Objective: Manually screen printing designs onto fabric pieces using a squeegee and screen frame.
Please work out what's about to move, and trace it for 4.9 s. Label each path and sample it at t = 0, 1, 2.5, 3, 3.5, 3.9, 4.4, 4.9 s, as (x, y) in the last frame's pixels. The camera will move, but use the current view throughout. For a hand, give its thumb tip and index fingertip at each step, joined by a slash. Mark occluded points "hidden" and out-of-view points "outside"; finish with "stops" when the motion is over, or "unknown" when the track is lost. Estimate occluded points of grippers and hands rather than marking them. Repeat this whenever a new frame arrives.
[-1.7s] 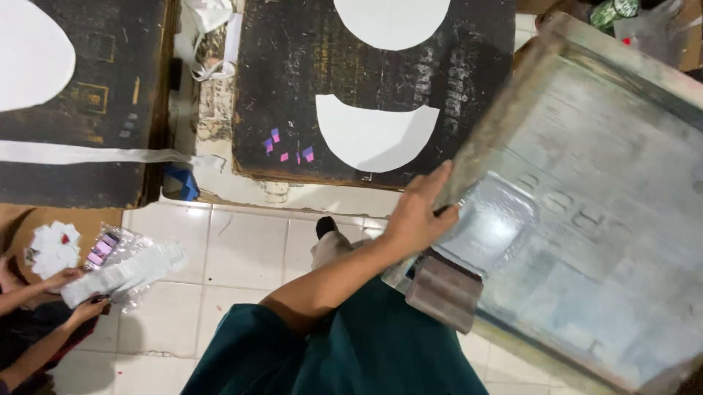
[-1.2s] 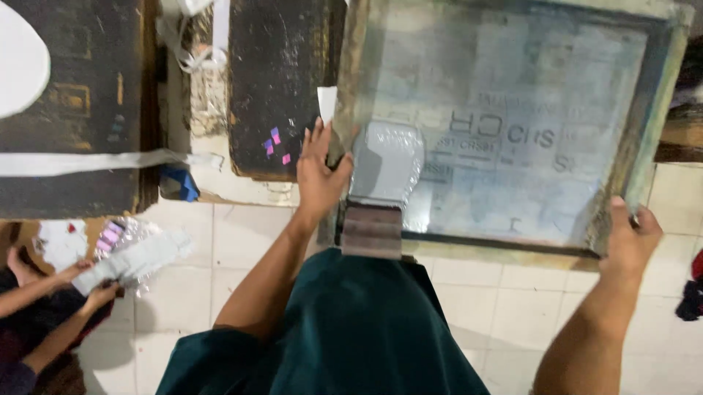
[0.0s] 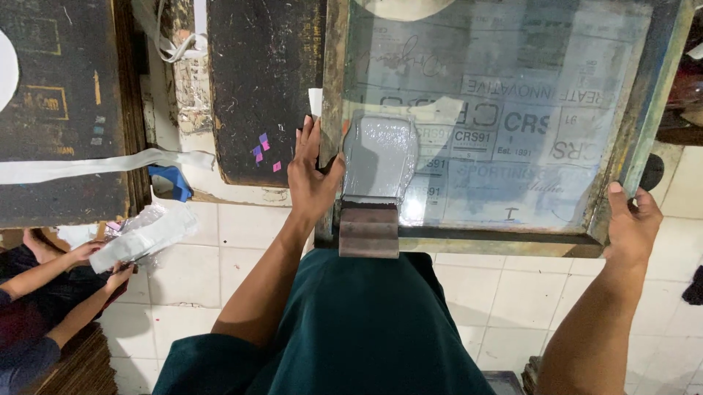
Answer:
wooden screen printing frame: (497, 118) (482, 118) (489, 117) (488, 119) (484, 124) (564, 101) outside outside
small brown squeegee: (369, 230) (381, 122) (378, 190) (385, 126) (376, 232) (418, 221) (423, 110) (399, 54)
left hand: (338, 155)/(318, 118) (335, 146)/(317, 121) (341, 152)/(316, 117) (335, 152)/(315, 115) (342, 163)/(314, 121) (395, 145)/(381, 91) (388, 16)/outside outside
right hand: (616, 183)/(615, 185) (400, 138)/(392, 121) (396, 204)/(389, 188) (397, 143)/(394, 126) (533, 203)/(577, 185) (659, 209)/(652, 228) outside (678, 45)/(680, 50)

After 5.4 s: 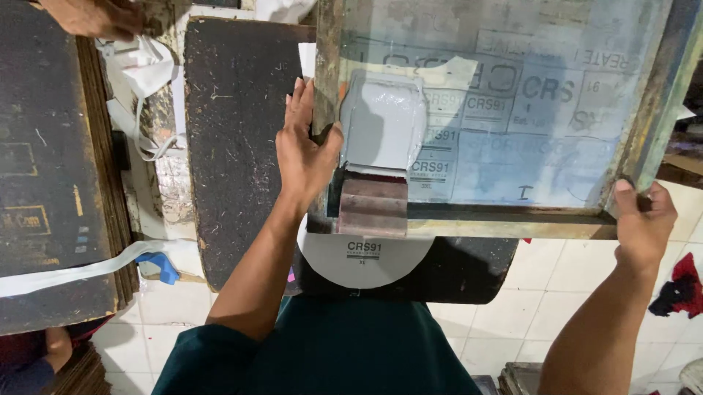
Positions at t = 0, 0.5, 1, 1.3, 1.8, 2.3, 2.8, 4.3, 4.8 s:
wooden screen printing frame: (492, 86) (491, 77) (478, 71) (471, 63) (473, 62) (478, 66) (477, 63) outside outside
small brown squeegee: (373, 205) (369, 201) (392, 73) (382, 145) (380, 132) (380, 161) (394, 79) outside outside
left hand: (332, 127)/(310, 80) (336, 118)/(310, 77) (323, 112)/(306, 77) (324, 111)/(306, 77) (325, 111)/(309, 77) (338, 119)/(306, 74) (336, 117)/(306, 70) (473, 347)/(485, 310) outside
right hand: (624, 182)/(629, 179) (371, 229)/(373, 201) (403, 94)/(399, 69) (399, 152)/(393, 131) (399, 137)/(393, 117) (395, 166)/(384, 142) (408, 104)/(411, 82) unknown

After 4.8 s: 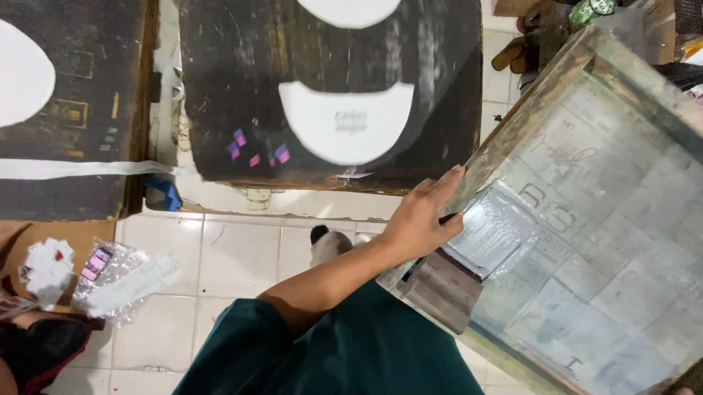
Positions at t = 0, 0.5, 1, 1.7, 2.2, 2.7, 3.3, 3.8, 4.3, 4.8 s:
wooden screen printing frame: (588, 230) (508, 178) (436, 124) (433, 123) (428, 116) (418, 106) (404, 101) (409, 101) (408, 100) (415, 103)
small brown squeegee: (442, 291) (380, 262) (338, 213) (337, 210) (336, 199) (330, 186) (331, 192) (332, 163) (336, 150) (339, 158)
left hand: (458, 214)/(460, 168) (362, 191)/(353, 155) (311, 152)/(294, 127) (311, 151)/(292, 126) (310, 148)/(290, 123) (301, 173)/(296, 141) (293, 169)/(293, 141) (297, 172)/(296, 144) stops

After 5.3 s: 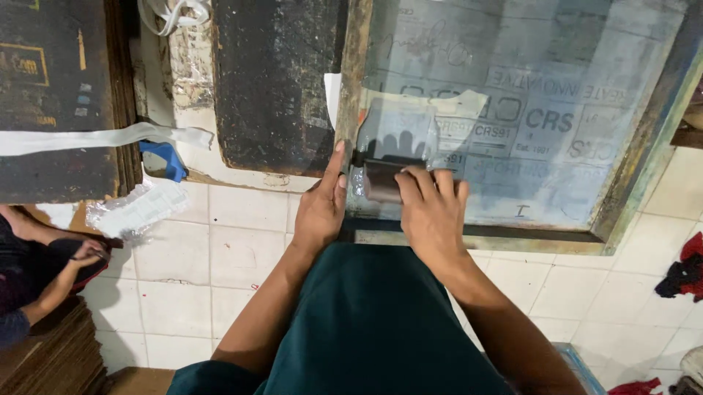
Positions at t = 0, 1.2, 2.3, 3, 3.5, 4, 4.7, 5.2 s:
wooden screen printing frame: (516, 110) (524, 129) outside outside outside outside outside outside
small brown squeegee: (393, 181) (396, 233) (419, 51) (414, 41) (423, 9) outside outside outside
left hand: (343, 179)/(342, 140) (351, 201)/(330, 160) outside outside outside outside outside outside
right hand: (408, 186)/(400, 176) (573, 202)/(615, 187) outside (686, 42)/(686, 55) (608, 13)/outside (436, 3)/outside outside outside

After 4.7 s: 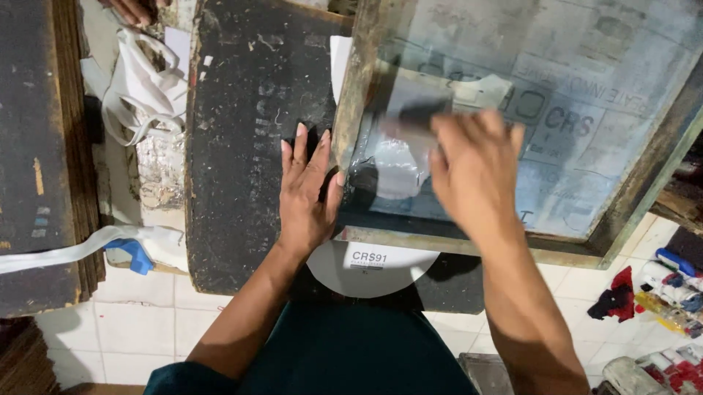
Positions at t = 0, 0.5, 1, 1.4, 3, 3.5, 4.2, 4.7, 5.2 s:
wooden screen printing frame: (527, 101) (528, 101) (532, 102) (540, 103) outside outside (512, 301) (476, 273) (474, 274)
small brown squeegee: (415, 126) (418, 108) (406, 171) (413, 130) outside outside (354, 338) (345, 342) (344, 340)
left hand: (342, 174)/(329, 137) (343, 173)/(328, 137) (347, 187)/(327, 136) (347, 193)/(328, 137) (449, 354)/(470, 321) outside (328, 354)/(315, 320) (317, 338)/(298, 303) (316, 336)/(297, 305)
right hand: (436, 154)/(434, 129) (441, 136)/(438, 113) (421, 192)/(420, 169) (433, 150)/(436, 128) unknown

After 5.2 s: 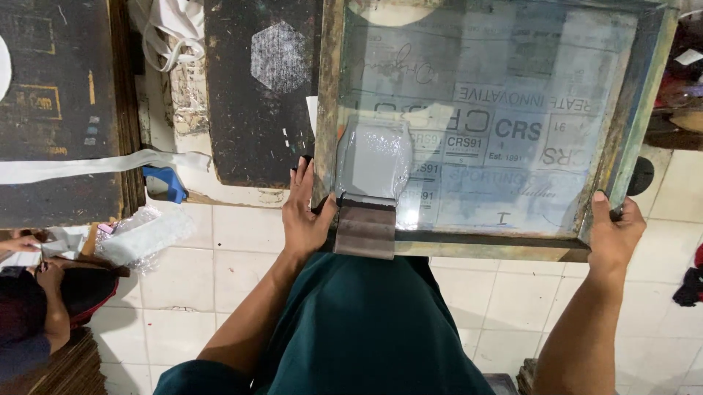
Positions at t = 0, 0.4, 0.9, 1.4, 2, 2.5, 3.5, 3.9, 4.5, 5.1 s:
wooden screen printing frame: (488, 123) (487, 124) (487, 125) (482, 120) (485, 117) (488, 118) (481, 135) (490, 123) (594, 14) outside
small brown squeegee: (366, 229) (365, 228) (367, 225) (380, 121) (377, 162) (376, 168) (375, 200) (377, 236) (434, 146) (390, 87)
left hand: (332, 196)/(309, 162) (332, 196)/(311, 166) (325, 207)/(322, 173) (326, 206)/(325, 172) (326, 206)/(324, 173) (327, 205)/(325, 173) (323, 218)/(311, 179) (330, 219)/(314, 181) (373, 110)/(364, 74) (329, 28)/outside
right hand: (601, 194)/(602, 195) (594, 191)/(617, 188) (375, 249)/(371, 226) (396, 144)/(389, 123) (393, 179)/(382, 161) (390, 183)/(382, 169) (389, 220)/(377, 198) (571, 201)/(595, 199) (702, 138)/outside (647, 57)/(648, 75)

